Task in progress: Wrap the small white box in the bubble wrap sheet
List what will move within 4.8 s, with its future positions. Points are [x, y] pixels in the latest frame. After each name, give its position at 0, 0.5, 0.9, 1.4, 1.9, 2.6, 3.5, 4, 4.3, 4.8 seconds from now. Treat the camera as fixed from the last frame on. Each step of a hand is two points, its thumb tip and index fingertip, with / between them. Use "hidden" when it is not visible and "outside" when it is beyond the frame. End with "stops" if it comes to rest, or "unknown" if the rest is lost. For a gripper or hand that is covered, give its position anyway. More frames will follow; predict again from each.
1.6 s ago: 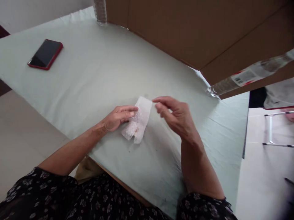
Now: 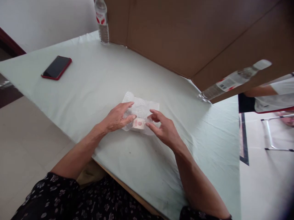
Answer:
small white box with red logo: [139, 124] [139, 124] [165, 124] [180, 131] [180, 131] [180, 131] [137, 125] stops
bubble wrap sheet: [141, 113] [138, 125] [137, 124] [137, 124] [137, 124] [137, 124] [137, 124] [137, 124] [137, 124] [136, 117]
left hand: [135, 115]/[136, 104] [129, 131]/[133, 120] [134, 138]/[131, 116] [132, 136]/[131, 119] [132, 139]/[133, 118] [130, 136]/[129, 116] [125, 138]/[125, 117] [122, 139]/[124, 120] [118, 153]/[126, 139] [122, 137]/[127, 135]
right hand: [147, 123]/[148, 111] [147, 138]/[144, 132] [162, 129]/[166, 119] [182, 140]/[187, 130] [185, 144]/[183, 138] [163, 139]/[164, 132] [136, 130]/[135, 114] [135, 131]/[134, 115] [147, 138]/[147, 122] [145, 138]/[141, 138]

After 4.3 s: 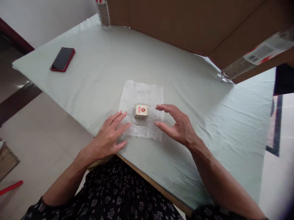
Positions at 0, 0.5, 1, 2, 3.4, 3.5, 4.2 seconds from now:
bubble wrap sheet: [141, 110] [142, 104] [142, 99] [143, 103] [142, 103] [143, 102] [144, 101]
left hand: [124, 138]/[132, 125] [127, 123]/[132, 121] [140, 111]/[139, 113] [142, 110]/[141, 114] [127, 111]/[123, 111] [129, 111]/[126, 111] [134, 109]/[132, 109]
right hand: [153, 123]/[153, 107] [151, 123]/[147, 124] [150, 112]/[151, 113] [155, 110]/[152, 111] [139, 115]/[136, 114] stops

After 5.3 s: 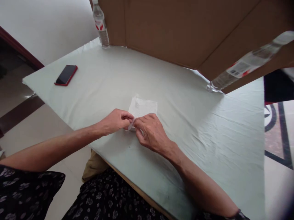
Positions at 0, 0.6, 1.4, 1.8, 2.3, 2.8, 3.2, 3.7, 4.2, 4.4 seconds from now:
small white box with red logo: hidden [139, 126] hidden hidden hidden hidden hidden hidden [136, 126] [137, 131]
bubble wrap sheet: [143, 110] [142, 116] [139, 113] [135, 112] [135, 113] [137, 114] [137, 114] [137, 117] [137, 121] [137, 129]
left hand: [129, 123]/[134, 122] [133, 126]/[136, 124] [134, 127]/[139, 125] [134, 128]/[140, 114] [136, 125]/[135, 122] [136, 126]/[140, 119] [135, 125]/[140, 118] [135, 125]/[135, 118] [137, 124]/[133, 118] [132, 126]/[132, 123]
right hand: [138, 128]/[134, 128] [152, 124]/[159, 115] [140, 119]/[147, 106] [139, 124]/[139, 112] [146, 124]/[138, 109] [139, 108]/[143, 105] [137, 108]/[142, 109] [135, 111]/[136, 109] [135, 121]/[139, 122] [140, 128]/[137, 128]

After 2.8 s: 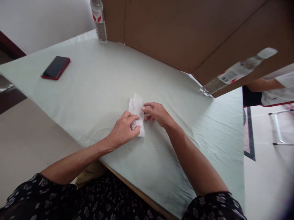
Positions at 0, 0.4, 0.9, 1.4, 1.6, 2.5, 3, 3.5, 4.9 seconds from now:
bubble wrap sheet: [137, 114] [137, 114] [138, 118] [139, 122] [138, 131] [137, 125] [137, 122] [136, 123] [137, 125]
left hand: [137, 126]/[140, 120] [136, 126]/[140, 119] [135, 125]/[136, 119] [138, 125]/[134, 118] [133, 126]/[133, 124] [136, 121]/[134, 122] [138, 128]/[136, 109] [138, 129]/[137, 109] [137, 125]/[137, 111]
right hand: [139, 108]/[142, 106] [137, 108]/[142, 109] [137, 111]/[138, 110] [138, 123]/[141, 123] [141, 130]/[139, 129] [141, 121]/[141, 125] [146, 121]/[145, 115] [142, 123]/[137, 118] [140, 115]/[139, 110]

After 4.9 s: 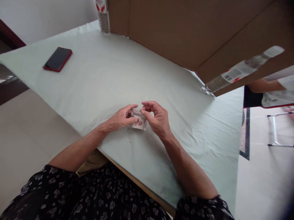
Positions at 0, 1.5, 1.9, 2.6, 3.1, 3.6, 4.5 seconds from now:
small white box with red logo: [139, 123] [140, 120] [141, 120] [140, 118] [140, 118] [139, 116] [139, 116]
left hand: [139, 119]/[139, 106] [139, 114]/[141, 114] [136, 121]/[139, 109] [132, 125]/[138, 104] [133, 123]/[138, 103] [133, 123]/[137, 103] [135, 123]/[137, 102]
right hand: [142, 110]/[141, 104] [140, 126]/[142, 106] [140, 125]/[143, 108] [143, 127]/[150, 104] [141, 125]/[147, 106] [140, 125]/[146, 106] [145, 118]/[144, 113]

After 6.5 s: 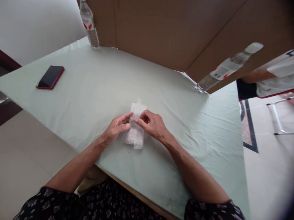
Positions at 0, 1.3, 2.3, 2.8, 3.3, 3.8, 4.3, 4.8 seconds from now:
small white box with red logo: [134, 136] [137, 126] [137, 126] [143, 124] [173, 124] stops
bubble wrap sheet: [136, 127] [137, 116] [136, 127] [133, 125] stops
left hand: [131, 124]/[135, 113] [114, 117]/[114, 118] [123, 143]/[122, 136] [133, 143]/[130, 120] [130, 139]/[128, 117] [128, 138]/[125, 116] [121, 130]/[121, 116] [120, 139]/[122, 124]
right hand: [134, 118]/[142, 121] [156, 111]/[156, 108] [151, 147]/[146, 146] [145, 128]/[143, 116] [175, 129]/[179, 117] [134, 123]/[136, 109] [139, 120]/[139, 110] [139, 120]/[137, 110]

